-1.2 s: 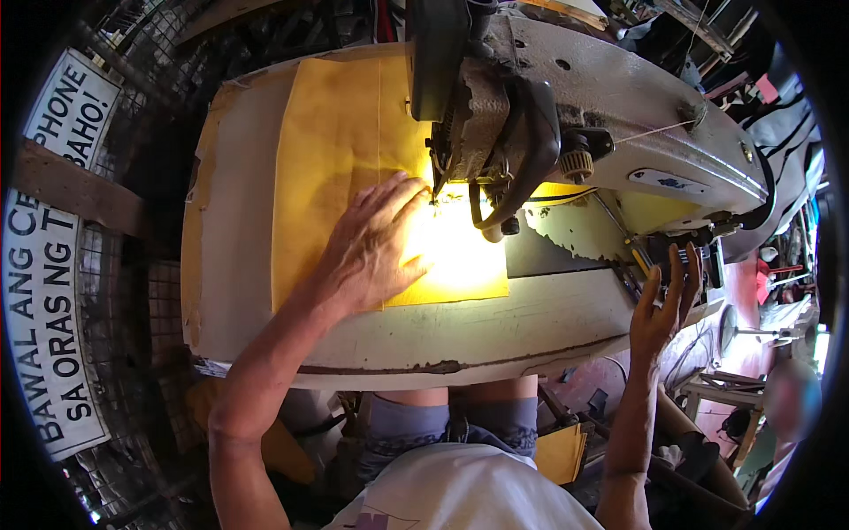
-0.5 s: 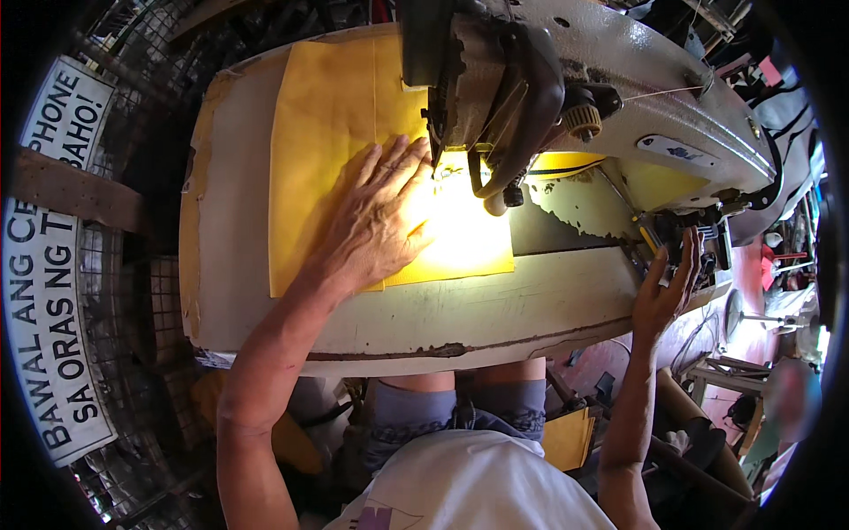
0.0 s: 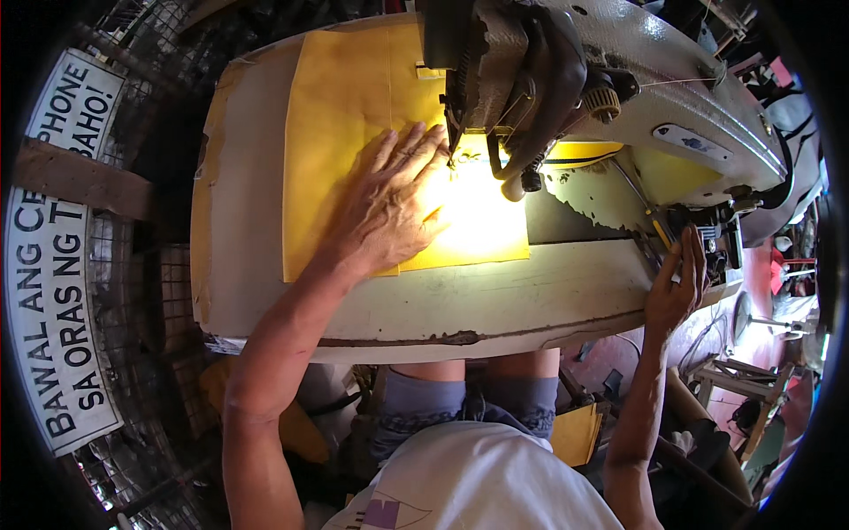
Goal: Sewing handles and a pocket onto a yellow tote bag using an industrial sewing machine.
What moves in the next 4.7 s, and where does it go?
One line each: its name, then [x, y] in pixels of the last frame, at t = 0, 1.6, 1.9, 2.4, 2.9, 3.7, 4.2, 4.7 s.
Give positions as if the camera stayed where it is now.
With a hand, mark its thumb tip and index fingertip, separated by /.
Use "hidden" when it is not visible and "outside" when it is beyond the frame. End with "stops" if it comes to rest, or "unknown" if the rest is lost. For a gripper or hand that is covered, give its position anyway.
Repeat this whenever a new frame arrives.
yellow tote bag panel with handle: [391, 156] [358, 131] [335, 170] [308, 240] [306, 245] [309, 255] [280, 248] [252, 242]
dark thread snips: [646, 252] [646, 252] [646, 252] [646, 252] [653, 249] [419, 190] [552, 248] [363, 200]
left hand: [453, 206]/[444, 147] [408, 143]/[414, 99] [384, 171]/[387, 120] [377, 221]/[343, 175] [394, 174]/[396, 169] [408, 173]/[400, 166] [399, 234]/[375, 211] [282, 218]/[297, 212]
right hand: [681, 248]/[690, 228] [784, 149]/[779, 123] [777, 185]/[773, 172] [768, 180]/[775, 166] [650, 259]/[660, 236] [425, 218]/[425, 200] [535, 244]/[548, 219] [360, 208]/[371, 196]

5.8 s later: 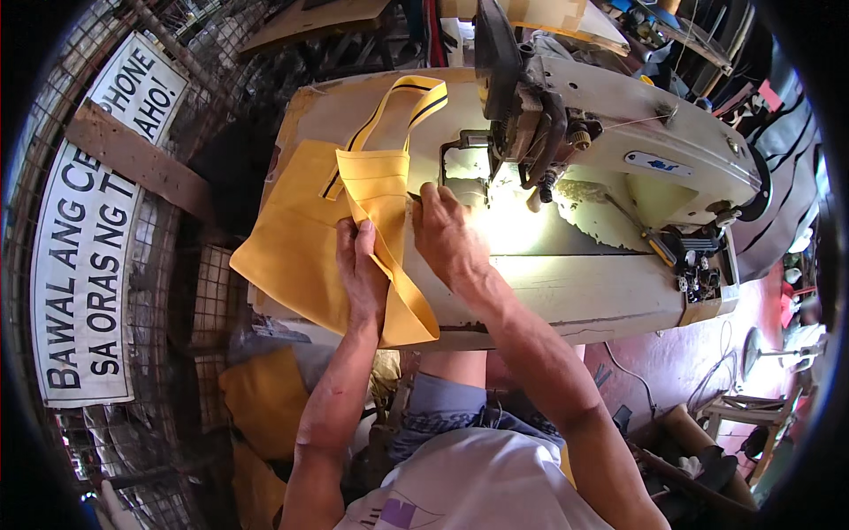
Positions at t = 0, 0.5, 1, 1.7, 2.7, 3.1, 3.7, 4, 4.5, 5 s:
yellow tote bag panel with handle: [332, 238] [363, 234] [357, 224] [352, 244] [363, 253] [394, 254] [407, 273] [422, 263] [432, 269] [431, 270]
dark thread snips: [419, 200] [627, 267] [632, 273] stops
left hand: [364, 223]/[375, 220] [388, 233]/[374, 195] [321, 270]/[305, 262] [472, 201]/[480, 187] [381, 191]/[377, 161] [395, 240]/[393, 201] [415, 271]/[391, 229] [439, 248]/[417, 203] [475, 263]/[463, 214] [425, 266]/[402, 213]
right hand: [418, 210]/[431, 205] [621, 262]/[633, 249] [503, 289]/[504, 257] [432, 322]/[426, 269] [455, 318]/[451, 270] [481, 293]/[482, 248] [482, 286]/[484, 243] [498, 263]/[505, 224] [515, 267]/[525, 230] [490, 262]/[493, 222]

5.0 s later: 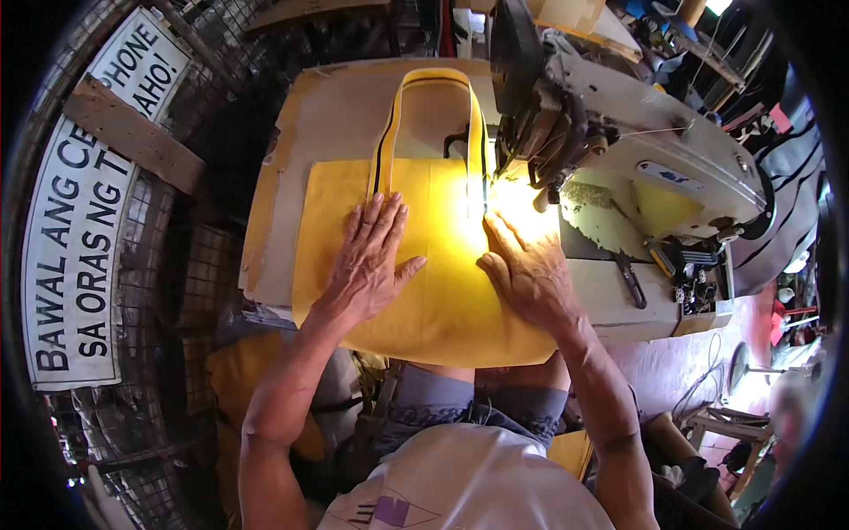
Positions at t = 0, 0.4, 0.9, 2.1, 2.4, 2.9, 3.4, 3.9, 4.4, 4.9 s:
yellow tote bag panel with handle: [427, 262] [429, 261] [433, 252] [431, 245] [426, 245] [430, 250] [424, 248] [407, 251] stops
left hand: [422, 259]/[403, 203] [387, 249]/[365, 197] [381, 244]/[354, 194] [470, 194]/[483, 161] [463, 198]/[475, 156] [348, 247]/[334, 203] [319, 253]/[301, 214] [219, 357]/[216, 345] [396, 394]/[396, 392] [437, 393]/[438, 388]
right hand: [489, 259]/[495, 219] [488, 260]/[495, 218] [502, 252]/[511, 211] [498, 229]/[502, 193] [491, 227]/[501, 194] [521, 269]/[536, 227] [520, 280]/[531, 232] [609, 233]/[597, 227] [653, 388]/[657, 377] [568, 469]/[585, 462]

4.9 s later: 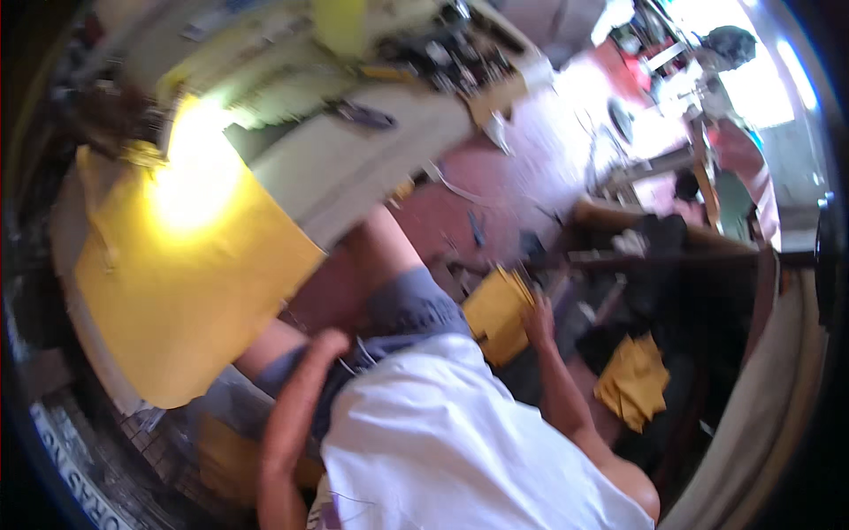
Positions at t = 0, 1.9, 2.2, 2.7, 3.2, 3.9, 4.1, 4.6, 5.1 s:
yellow pocket piece: [501, 313] [254, 223] [256, 227] [251, 228] [237, 226] stops
left hand: [344, 349]/[344, 343] [336, 372]/[353, 357] [357, 351]/[359, 341] [320, 317]/[303, 291] [193, 267]/[192, 275] [194, 266]/[185, 263] [195, 267]/[186, 265] [194, 265]/[186, 263] [205, 264]/[180, 247]
right hand: [524, 312]/[533, 294] [306, 179]/[309, 135] [314, 203]/[313, 149] [359, 210]/[317, 195] [290, 167]/[297, 152] [291, 166]/[282, 146] [294, 170]/[282, 144] [295, 175]/[281, 143] [292, 161]/[284, 145]

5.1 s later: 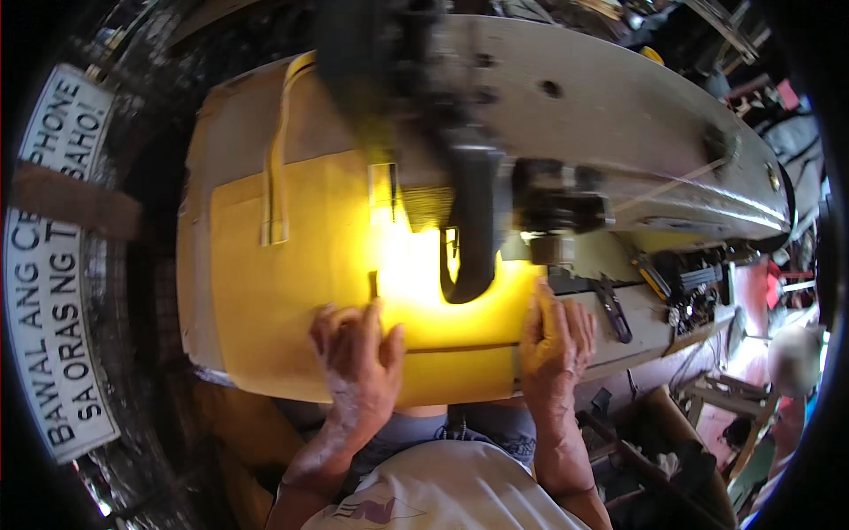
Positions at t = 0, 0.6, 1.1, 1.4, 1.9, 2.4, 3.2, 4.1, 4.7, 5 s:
yellow pocket piece: [458, 325] [458, 319] [463, 317] [454, 304] [465, 318] [457, 330] [456, 325] [588, 413] [452, 322] [440, 314]
left hand: [393, 329]/[382, 303] [398, 328]/[394, 313] [455, 339]/[464, 301] [519, 379]/[508, 312] [437, 399]/[425, 303] [402, 401]/[387, 303] [418, 405]/[390, 320] [491, 398]/[526, 398] [374, 367]/[378, 357] [353, 363]/[360, 355]
right hand: [539, 305]/[543, 284] [544, 302]/[548, 280] [533, 309]/[545, 275] [531, 306]/[545, 273] [453, 358]/[457, 314] [491, 379]/[526, 321] [511, 355]/[538, 313] [538, 460]/[546, 463] [414, 383]/[411, 375] [406, 385]/[398, 375]

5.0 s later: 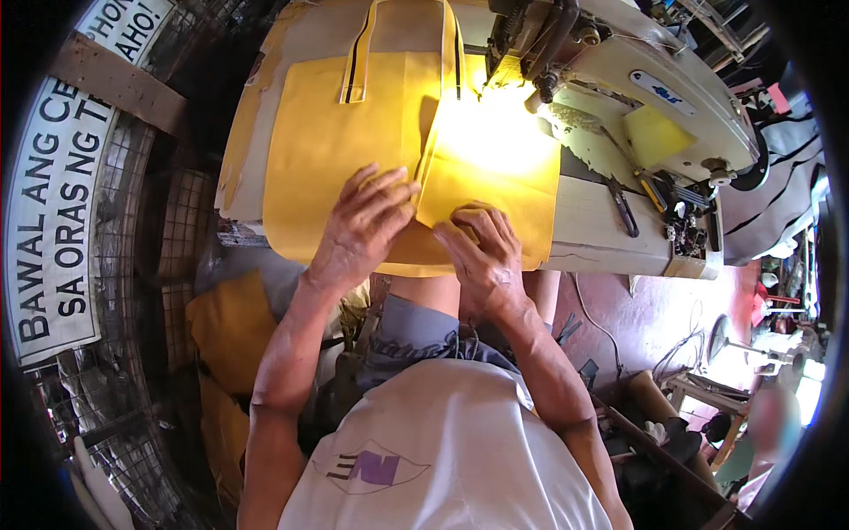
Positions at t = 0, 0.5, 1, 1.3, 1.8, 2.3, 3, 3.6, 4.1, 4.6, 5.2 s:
yellow pocket piece: [488, 172] [485, 161] [480, 157] [477, 156] [482, 154] [487, 168] [499, 172] stops
left hand: [398, 220]/[409, 207] [401, 207]/[400, 197] [401, 205]/[395, 196] [400, 203]/[394, 191] [416, 251]/[419, 207] [446, 269]/[433, 217] [490, 285]/[474, 229] [504, 286]/[493, 230] [514, 293]/[512, 237] [502, 290]/[522, 231] [503, 283]/[522, 230]
right hand: [447, 243]/[444, 226] [443, 225]/[441, 209] [446, 243]/[422, 211] [447, 245]/[418, 207] [448, 248]/[425, 212] [509, 268]/[503, 233] [537, 244]/[537, 233] [538, 238]/[544, 223] [533, 232]/[543, 220] [559, 243]/[563, 224] [561, 242]/[562, 232]

